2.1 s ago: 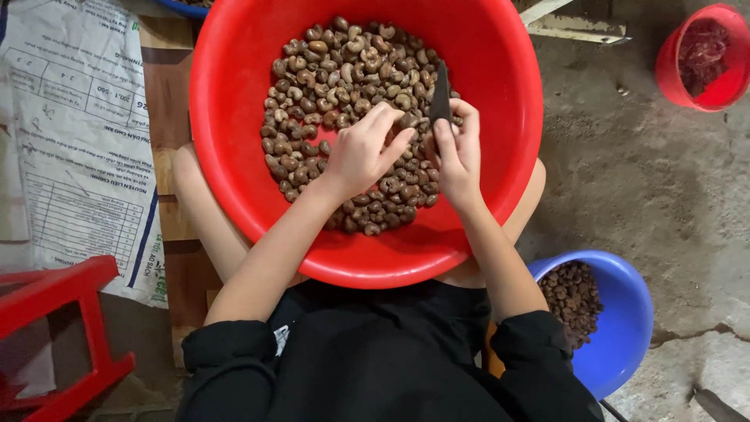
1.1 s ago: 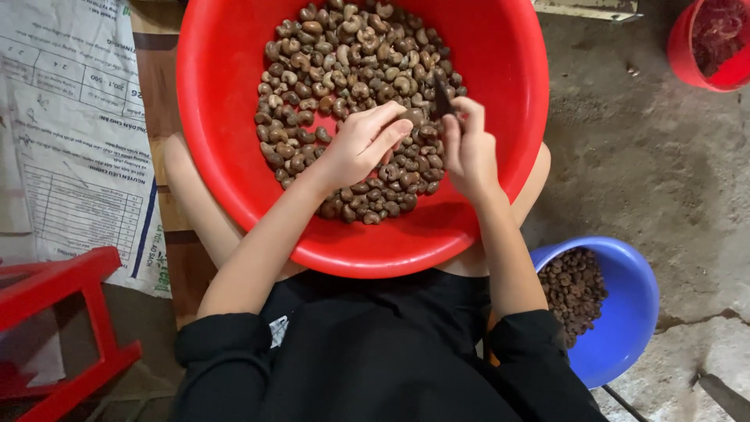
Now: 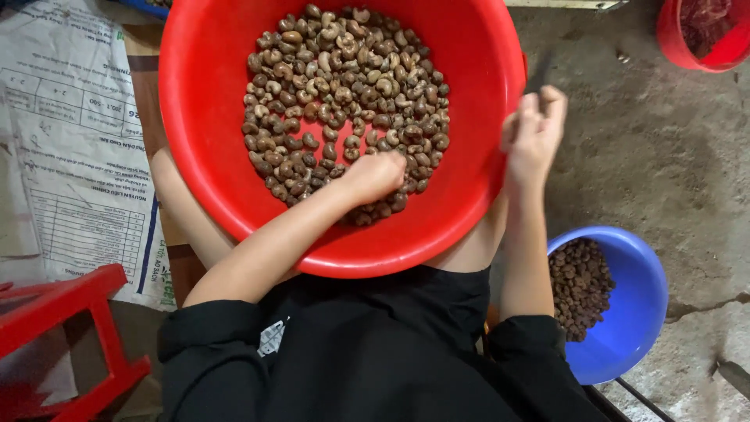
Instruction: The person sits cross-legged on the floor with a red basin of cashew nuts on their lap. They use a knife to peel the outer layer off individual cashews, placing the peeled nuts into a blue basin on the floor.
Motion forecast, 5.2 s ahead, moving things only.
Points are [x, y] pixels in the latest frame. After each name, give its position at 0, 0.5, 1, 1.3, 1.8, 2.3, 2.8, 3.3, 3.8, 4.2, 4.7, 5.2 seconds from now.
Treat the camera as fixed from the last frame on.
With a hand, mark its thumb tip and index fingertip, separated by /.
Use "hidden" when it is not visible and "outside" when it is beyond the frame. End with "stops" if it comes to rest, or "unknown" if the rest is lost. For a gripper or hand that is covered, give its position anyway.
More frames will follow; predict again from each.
dark-bladed knife: [536, 84] [397, 133] [402, 135] [413, 134] [420, 103] [418, 103] [400, 122] [403, 129] [497, 102] [608, 104] [581, 101] [452, 119]
brown cashew nut: hidden [369, 109] [374, 121] [375, 116] [394, 127] [392, 128] [375, 112] [384, 122] [478, 148] [571, 122] hidden hidden
left hand: [400, 169]/[393, 170] [370, 121]/[369, 101] [372, 132]/[373, 114] [376, 126]/[375, 109] [388, 139]/[388, 119] [389, 135]/[397, 120] [371, 120]/[372, 102] [382, 130]/[380, 112] [477, 151]/[475, 128] [455, 145]/[458, 132] [418, 176]/[413, 174] [401, 149]/[401, 129]
right hand: [527, 100]/[534, 92] [411, 145]/[415, 130] [414, 144]/[416, 131] [419, 137]/[422, 126] [416, 126]/[423, 104] [403, 120]/[416, 93] [405, 135]/[411, 115] [409, 136]/[411, 120] [497, 122]/[505, 98] [590, 102]/[609, 100] [559, 101]/[575, 97] [454, 136]/[457, 121]

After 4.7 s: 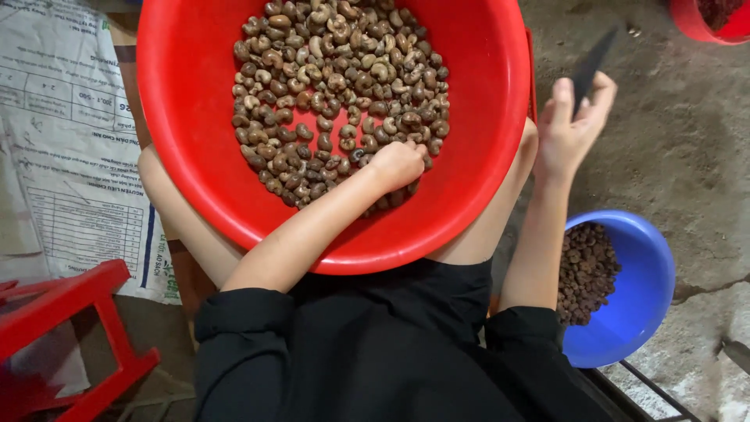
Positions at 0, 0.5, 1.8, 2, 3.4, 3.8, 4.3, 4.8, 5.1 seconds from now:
dark-bladed knife: [584, 80] [445, 103] [409, 108] [413, 103] [410, 123] [392, 134] [397, 146] [400, 152] [402, 153]
brown cashew nut: hidden [402, 124] [378, 114] [376, 112] [394, 141] [369, 120] [371, 131] [371, 135] [373, 140]
left hand: [413, 161]/[409, 159] [393, 136]/[393, 114] [381, 131]/[385, 116] [378, 130]/[377, 121] [380, 138]/[410, 139] [364, 122]/[382, 159] [364, 132]/[373, 151] [360, 131]/[365, 168] [361, 141]/[368, 179]
right hand: [560, 81]/[577, 75] [448, 122]/[451, 106] [405, 125]/[412, 99] [412, 126]/[419, 102] [379, 150]/[419, 80] [404, 147]/[410, 118] [406, 156]/[412, 135] [409, 162]/[414, 145] [410, 164]/[416, 147]

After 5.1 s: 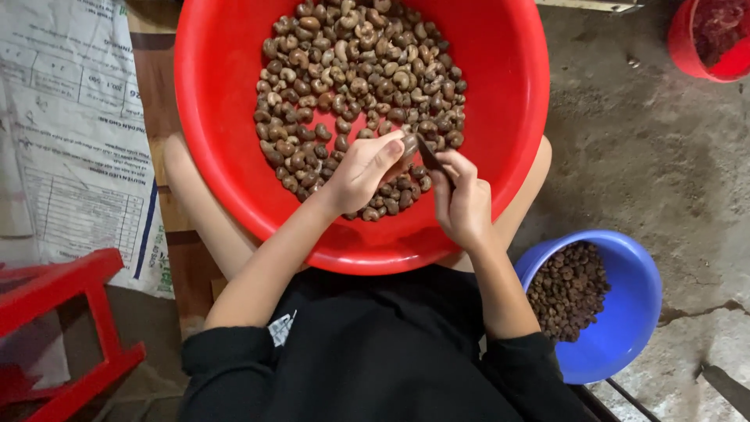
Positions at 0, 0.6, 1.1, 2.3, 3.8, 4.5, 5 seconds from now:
dark-bladed knife: [430, 159] [569, 133] [599, 139] [401, 84] [407, 88] [413, 82] [429, 82]
brown cashew nut: hidden hidden hidden [374, 76] [384, 84] [390, 102] [405, 105]
left hand: [398, 145]/[398, 182] [438, 155]/[428, 138] [331, 69]/[333, 62] [375, 84]/[366, 73] [383, 94]/[382, 81] [386, 110]/[387, 96] [401, 116]/[402, 96]
right hand: [437, 171]/[445, 154] [543, 144]/[573, 127] [591, 139]/[600, 135] [411, 106]/[413, 87] [413, 107]/[417, 82] [420, 99]/[422, 78] [415, 101]/[432, 68]

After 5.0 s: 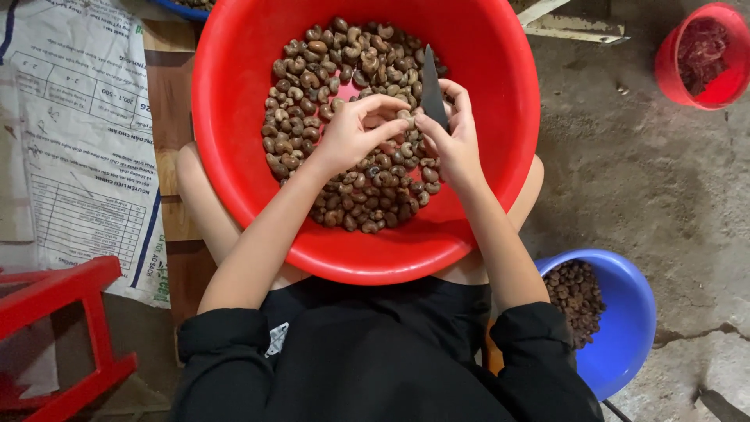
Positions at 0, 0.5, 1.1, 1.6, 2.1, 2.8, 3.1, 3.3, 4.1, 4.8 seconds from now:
dark-bladed knife: [432, 96] [410, 105] [421, 95] [608, 138] [419, 58] [419, 81] [419, 76] [416, 83] [432, 65] [430, 62]
brown cashew nut: [409, 117] [387, 95] [411, 117] hidden hidden hidden hidden hidden hidden hidden
brown cashew nut: hidden hidden hidden hidden [383, 75] [392, 78] [394, 77] [391, 76] [416, 103] [409, 85]
left hand: [405, 127]/[406, 110] [384, 109]/[381, 94] [403, 135]/[403, 123] [367, 126]/[374, 115] [385, 85]/[384, 64] [392, 88]/[388, 70] [391, 90]/[389, 70] [389, 87]/[388, 69] [406, 111]/[414, 94] [405, 93]/[403, 77]
right hand: [419, 113]/[435, 84] [417, 126]/[422, 101] [412, 119]/[424, 91] [593, 124]/[609, 127] [426, 79]/[432, 64] [424, 97]/[430, 81] [425, 95]/[429, 80] [423, 98]/[426, 86] [434, 84]/[432, 77] [434, 86]/[434, 69]

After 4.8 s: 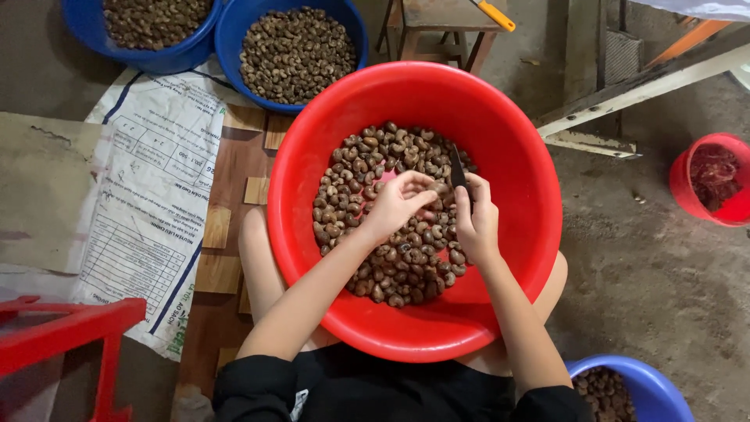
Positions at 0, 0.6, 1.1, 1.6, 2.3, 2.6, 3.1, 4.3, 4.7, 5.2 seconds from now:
dark-bladed knife: [458, 173] [446, 185] [465, 175] [565, 203] [464, 166] [433, 182] [434, 188] [434, 191] [434, 189] [449, 193]
brown cashew nut: [438, 188] [427, 175] [440, 187] [530, 210] hidden hidden hidden hidden hidden hidden
brown cashew nut: hidden hidden hidden hidden [432, 182] [418, 184] [416, 191] [415, 192] [420, 196] [430, 207]
left hand: [435, 194]/[434, 181] [427, 185]/[422, 174] [437, 195]/[434, 183] [429, 210]/[431, 200] [428, 192]/[433, 177] [420, 196]/[420, 179] [418, 203]/[417, 186] [414, 202]/[410, 181] [417, 204]/[414, 185] [429, 218]/[434, 200]
right hand: [460, 191]/[461, 178] [448, 202]/[453, 187] [465, 192]/[465, 180] [543, 203]/[568, 193] [470, 187]/[475, 173] [442, 199]/[446, 184] [441, 202]/[447, 190] [438, 208]/[445, 195] [439, 207]/[447, 192] [443, 205]/[453, 181]

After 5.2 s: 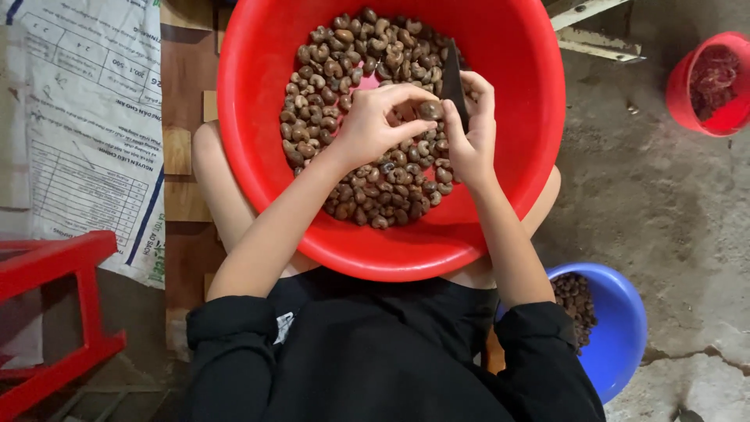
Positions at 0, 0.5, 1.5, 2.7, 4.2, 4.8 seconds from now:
dark-bladed knife: [454, 91] [454, 90] [446, 86] [461, 90] [539, 88] [608, 115]
left hand: [428, 125]/[435, 102] [425, 118]/[431, 95] [421, 115]/[413, 111] [424, 109]/[424, 97] [409, 120]/[406, 101] [391, 216]/[369, 185]
right hand: [445, 107]/[460, 76] [442, 106]/[466, 73] [451, 104]/[454, 85] [435, 114]/[464, 77] [515, 98]/[543, 77] [591, 112]/[604, 114]

